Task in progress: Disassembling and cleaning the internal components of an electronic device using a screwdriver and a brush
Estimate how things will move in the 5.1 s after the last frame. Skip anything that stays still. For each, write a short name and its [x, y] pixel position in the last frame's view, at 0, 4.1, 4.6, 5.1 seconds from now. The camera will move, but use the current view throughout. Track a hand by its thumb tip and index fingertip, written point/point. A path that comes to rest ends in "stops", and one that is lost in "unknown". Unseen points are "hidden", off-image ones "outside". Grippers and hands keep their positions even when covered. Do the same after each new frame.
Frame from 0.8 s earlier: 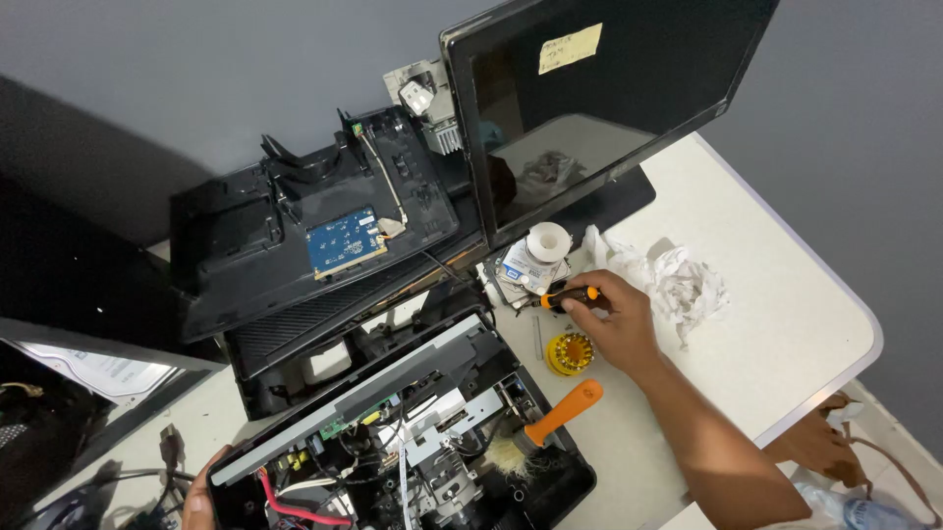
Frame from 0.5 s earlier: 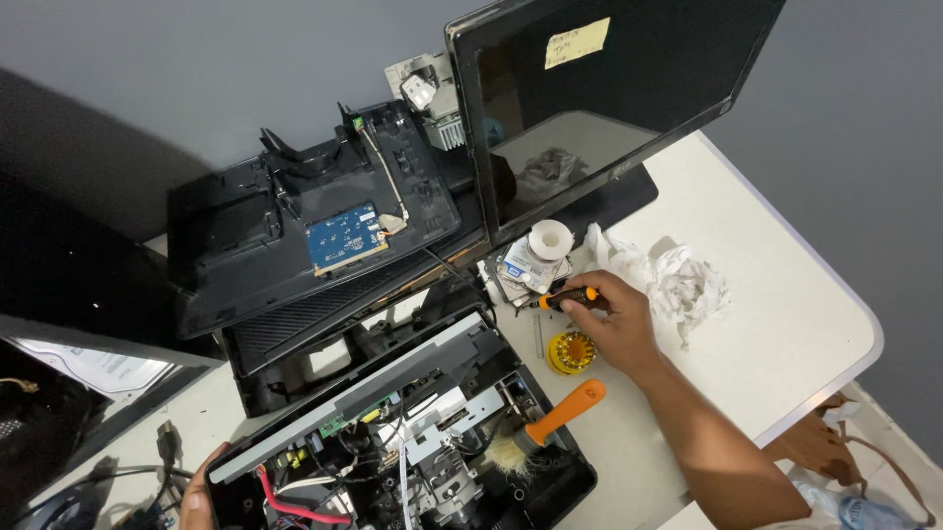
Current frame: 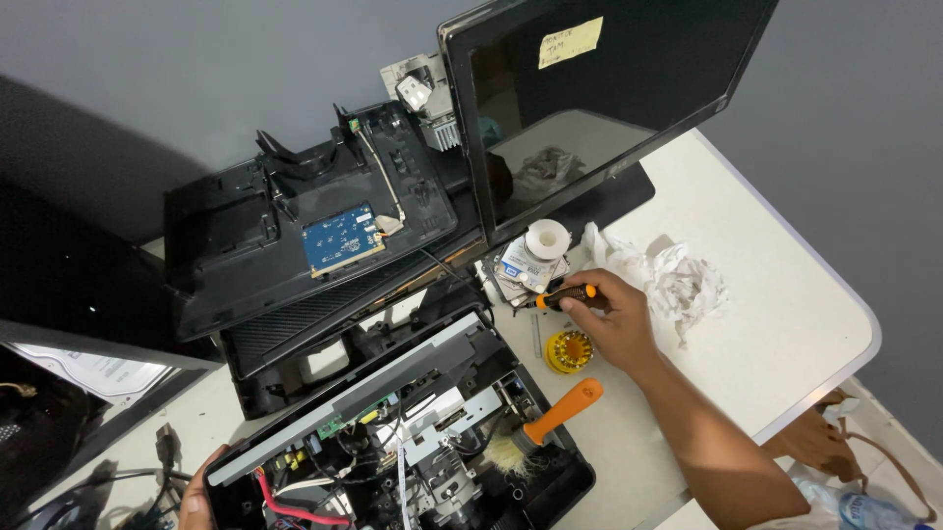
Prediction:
orange and black screwdriver: [566, 296] [544, 305] [609, 298] [476, 269]
right hand: [562, 301]/[565, 282] [542, 315]/[544, 287] [595, 301]/[574, 309] [496, 288]/[484, 274]

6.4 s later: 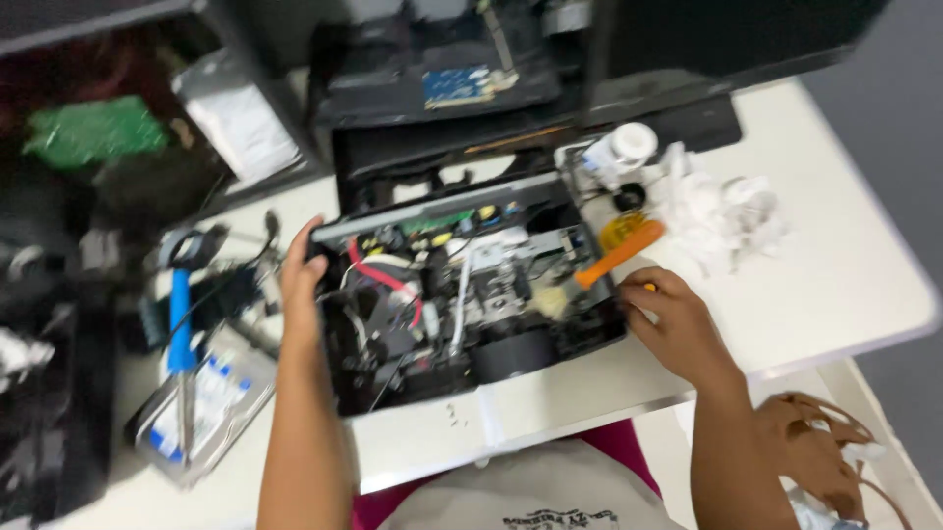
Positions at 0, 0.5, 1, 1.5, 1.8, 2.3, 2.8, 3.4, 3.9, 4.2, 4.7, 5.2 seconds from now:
orange and black screwdriver: [645, 287] [733, 387] [492, 429] [498, 424] [496, 421] [506, 416] [659, 312] [661, 282] [670, 283] [671, 278] [639, 229] [621, 245]
opened black projector: [464, 291] [480, 289] [482, 290] [480, 287] [482, 285] [482, 283] [478, 303] stops
small metal screw: hidden hidden hidden hidden [456, 420] [455, 411] [582, 300] [586, 269] [591, 268] [590, 266] [574, 232] [561, 241]
left hand: [322, 260]/[318, 217] [328, 263]/[326, 220] [328, 263]/[326, 221] [327, 261]/[326, 218] [328, 261]/[328, 218] [329, 261]/[327, 217] [353, 271]/[375, 248] [579, 330]/[555, 267] [597, 330]/[561, 258] [592, 323]/[557, 260] [604, 331]/[563, 260] [606, 331]/[557, 259]
right hand: [625, 306]/[618, 296] [693, 390]/[753, 316] [483, 445]/[482, 418] [491, 438]/[496, 424] [489, 439]/[494, 424] [508, 430]/[513, 414] [661, 319]/[683, 301] [665, 281]/[681, 271] [675, 282]/[689, 273] [674, 277]/[690, 266] [632, 223]/[640, 209] [613, 240]/[623, 231]

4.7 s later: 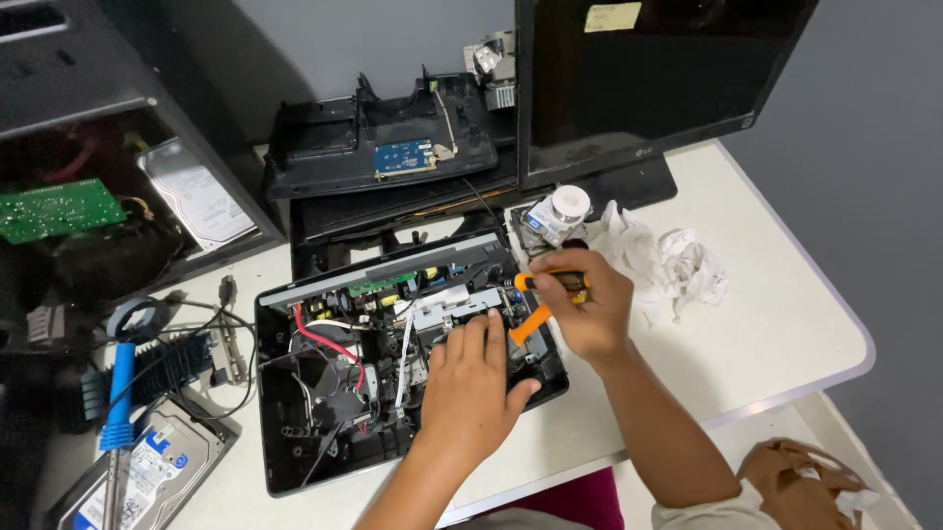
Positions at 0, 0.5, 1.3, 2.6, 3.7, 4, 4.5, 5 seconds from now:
orange and black screwdriver: [548, 281] [538, 296] [538, 301] [532, 299] [534, 291] [540, 291] stops
left hand: [537, 380]/[494, 313] [536, 380]/[489, 312] [533, 374]/[492, 309] [533, 368]/[490, 308] [534, 371]/[488, 305] [514, 348]/[487, 305] [474, 335]/[481, 322] [480, 334]/[480, 314]
right hand: [541, 276]/[548, 263] [532, 292]/[538, 283] [531, 300]/[536, 290] [518, 297]/[529, 285] [523, 297]/[541, 278] [532, 292]/[548, 275] [536, 283]/[549, 272] [537, 281]/[555, 262]

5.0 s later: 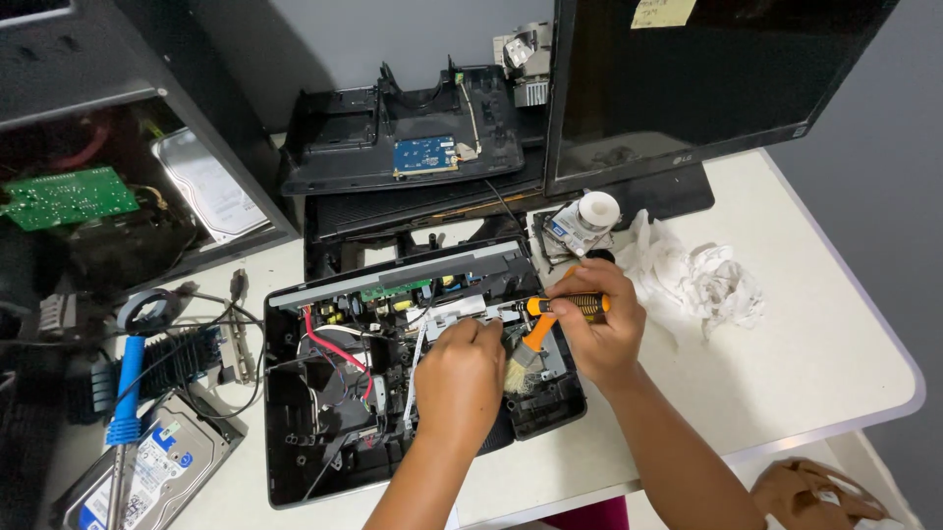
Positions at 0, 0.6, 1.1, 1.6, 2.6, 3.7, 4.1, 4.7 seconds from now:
orange and black screwdriver: [564, 305] [562, 306] [563, 307] [564, 308] [521, 280] [507, 284] [509, 278] [486, 293]
left hand: [494, 346]/[495, 326] [494, 341]/[492, 328] [493, 340]/[498, 323] [489, 340]/[499, 310] [495, 339]/[495, 333] [481, 349]/[489, 335] [486, 341]/[489, 339] [481, 327]/[485, 310]
right hand: [558, 296]/[579, 278] [558, 296]/[573, 282] [557, 292]/[568, 281] [559, 292]/[570, 282] [489, 279]/[505, 268] [473, 279]/[483, 274] [475, 270]/[485, 262] [481, 295]/[458, 262]

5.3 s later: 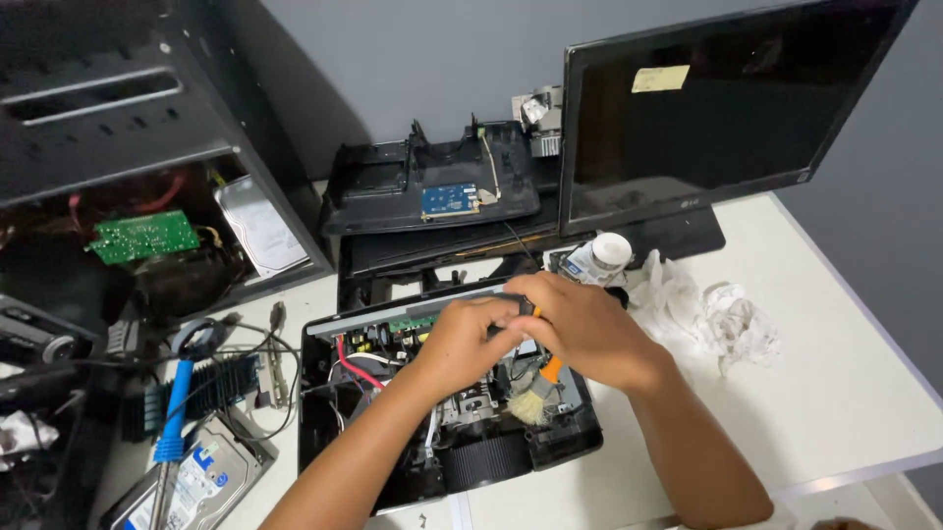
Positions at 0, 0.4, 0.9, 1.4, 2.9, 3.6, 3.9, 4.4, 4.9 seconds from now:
left hand: [523, 330]/[523, 322] [531, 342]/[528, 341] [531, 344]/[544, 328] [532, 332]/[544, 319] [529, 334]/[543, 325] [523, 327]/[535, 332] [529, 335]/[540, 324] [529, 334]/[530, 338] [532, 336]/[541, 321]
right hand: [521, 320]/[508, 285] [534, 321]/[500, 292] [529, 316]/[521, 303] [540, 316]/[539, 293] [525, 313]/[513, 288] [530, 316]/[511, 302] [526, 310]/[527, 289] [534, 321]/[523, 294] [530, 312]/[528, 293]

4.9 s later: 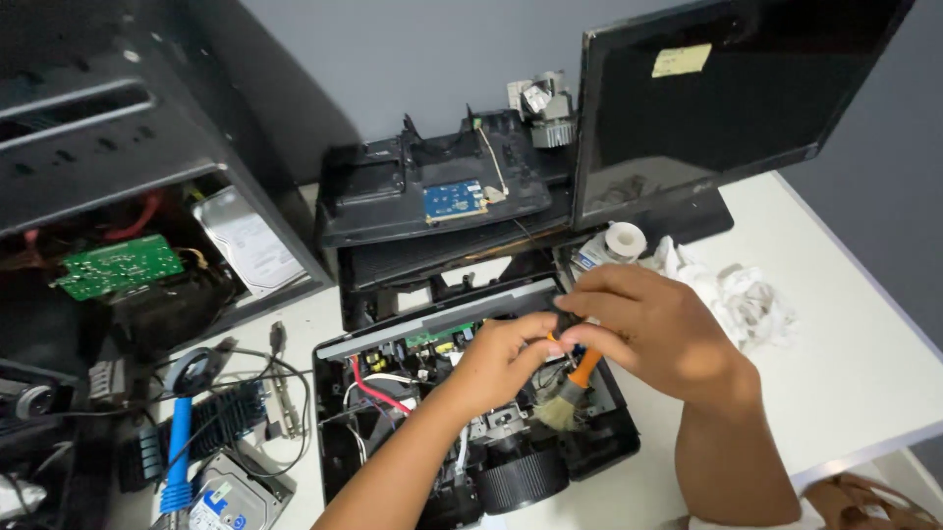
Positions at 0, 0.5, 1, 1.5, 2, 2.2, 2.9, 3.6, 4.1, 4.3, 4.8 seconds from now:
orange and black screwdriver: [563, 324] [571, 320] [571, 326] [566, 319] [569, 321] [559, 328] [619, 336] [608, 409] [572, 514] outside outside
left hand: [562, 345]/[570, 328] [566, 350]/[576, 330] [563, 353]/[572, 332] [563, 346]/[571, 334] [556, 342]/[566, 335] [554, 340]/[564, 332] [537, 368]/[570, 325] [523, 301]/[547, 278] [385, 393]/[405, 370] [413, 402]/[407, 364] [408, 396]/[403, 362]
right hand: [566, 325]/[562, 305] [566, 315]/[570, 296] [567, 318]/[567, 299] [560, 317]/[564, 299] [566, 319]/[566, 294] [555, 343]/[547, 316] [603, 357]/[612, 309] [612, 429]/[640, 412] outside/[594, 493] outside outside

